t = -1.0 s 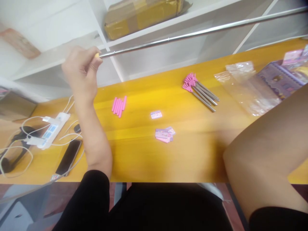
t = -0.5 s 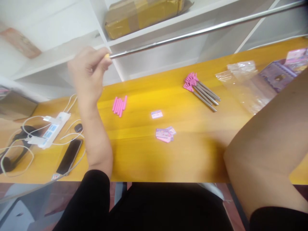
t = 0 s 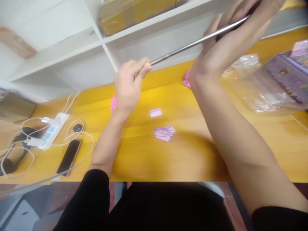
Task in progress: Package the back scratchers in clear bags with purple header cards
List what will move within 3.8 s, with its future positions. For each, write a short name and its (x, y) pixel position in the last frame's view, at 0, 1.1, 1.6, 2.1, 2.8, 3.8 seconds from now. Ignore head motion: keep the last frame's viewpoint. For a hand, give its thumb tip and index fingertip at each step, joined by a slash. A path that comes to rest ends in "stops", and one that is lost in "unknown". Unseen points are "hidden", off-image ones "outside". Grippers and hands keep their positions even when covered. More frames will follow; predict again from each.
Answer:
yellow telescopic back scratcher: (202, 40) (167, 31) (177, 26) (168, 42) (161, 45) (165, 58)
left hand: (152, 62)/(151, 72) (115, 66)/(111, 36) (120, 65)/(119, 39) (146, 64)/(151, 46) (145, 68)/(160, 39) (156, 68)/(157, 57)
right hand: outside/(239, 16) outside outside outside/(169, 26) outside/(173, 48) (254, 9)/(184, 63)

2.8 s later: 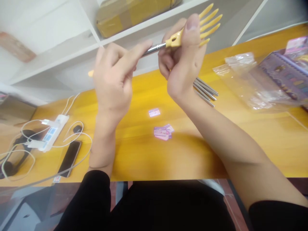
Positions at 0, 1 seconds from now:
yellow telescopic back scratcher: (155, 49) (159, 60)
left hand: (140, 70)/(154, 43) (151, 70)/(152, 59)
right hand: outside/(166, 51) (235, 16)/(179, 64)

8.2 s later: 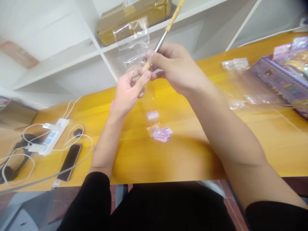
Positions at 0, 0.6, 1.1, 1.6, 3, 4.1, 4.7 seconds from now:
yellow telescopic back scratcher: (158, 47) (144, 76) (147, 62) (141, 65) (154, 66) (157, 63) (154, 66)
clear plastic bag: (137, 59) (82, 64) (80, 60) (107, 65) (82, 66) (83, 62) (85, 64)
left hand: (148, 72)/(149, 78) (72, 45)/(85, 46) (116, 57)/(116, 56) (119, 55)/(116, 56) (106, 45)/(112, 61) (105, 49)/(106, 52) (126, 55)/(130, 64)
right hand: (140, 53)/(146, 62) (137, 98)/(141, 92) (150, 66)/(150, 72) (149, 70)/(146, 77) (152, 70)/(160, 77) (158, 72)/(169, 78) (156, 72)/(180, 79)

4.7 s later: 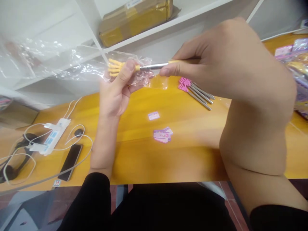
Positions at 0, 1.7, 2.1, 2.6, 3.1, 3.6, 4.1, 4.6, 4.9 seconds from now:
yellow telescopic back scratcher: (156, 66) (134, 58) (116, 66) (121, 67) (123, 69) (120, 66) (116, 64) (130, 69) (132, 70)
clear plastic bag: (89, 64) (86, 60) (106, 64) (114, 65) (115, 64) (110, 62) (116, 61) (124, 67) (128, 67)
left hand: (129, 55)/(133, 65) (111, 49)/(117, 56) (120, 54)/(127, 61) (132, 58)/(139, 66) (141, 61)/(144, 69) (135, 59)/(143, 63) (119, 48)/(132, 66) (128, 54)/(133, 72) (129, 53)/(130, 77)
right hand: (159, 72)/(182, 79) (171, 69)/(184, 77) (152, 60)/(174, 69) (157, 69)/(170, 63) (167, 79)/(164, 67) (146, 67)/(155, 72) (153, 81)/(157, 62) (142, 78)/(142, 79) (151, 66)/(149, 75)

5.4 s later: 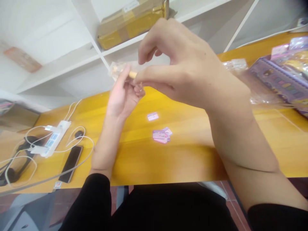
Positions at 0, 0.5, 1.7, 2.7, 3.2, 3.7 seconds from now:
yellow telescopic back scratcher: (131, 74) (123, 70) (127, 66) (124, 67) (118, 71) (114, 70)
clear plastic bag: (126, 73) (122, 67) (119, 59) (118, 63) (106, 62) (105, 61)
left hand: (126, 58)/(131, 79) (119, 52)/(123, 74) (163, 86)/(147, 82) (161, 80)/(146, 79) (165, 97)/(155, 92) (157, 107)/(160, 96)
right hand: (144, 70)/(140, 80) (143, 64)/(144, 68) (154, 80)/(151, 72) (146, 84)/(169, 89) (146, 85)/(162, 102) (158, 89)/(165, 108)

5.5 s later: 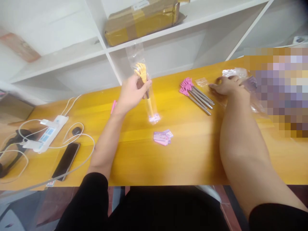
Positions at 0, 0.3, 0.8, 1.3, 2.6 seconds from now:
yellow telescopic back scratcher: (147, 92) (149, 93) (152, 99) stops
clear plastic bag: (144, 83) (146, 84) (152, 91) stops
left hand: (150, 81)/(147, 84) (153, 83)/(148, 87) (155, 79)/(148, 81) (147, 70)/(141, 78) (148, 69)/(139, 75)
right hand: (209, 87)/(219, 81) (211, 86)/(219, 81) (228, 75)/(235, 73) (182, 89)/(178, 86) (161, 107)/(164, 102)

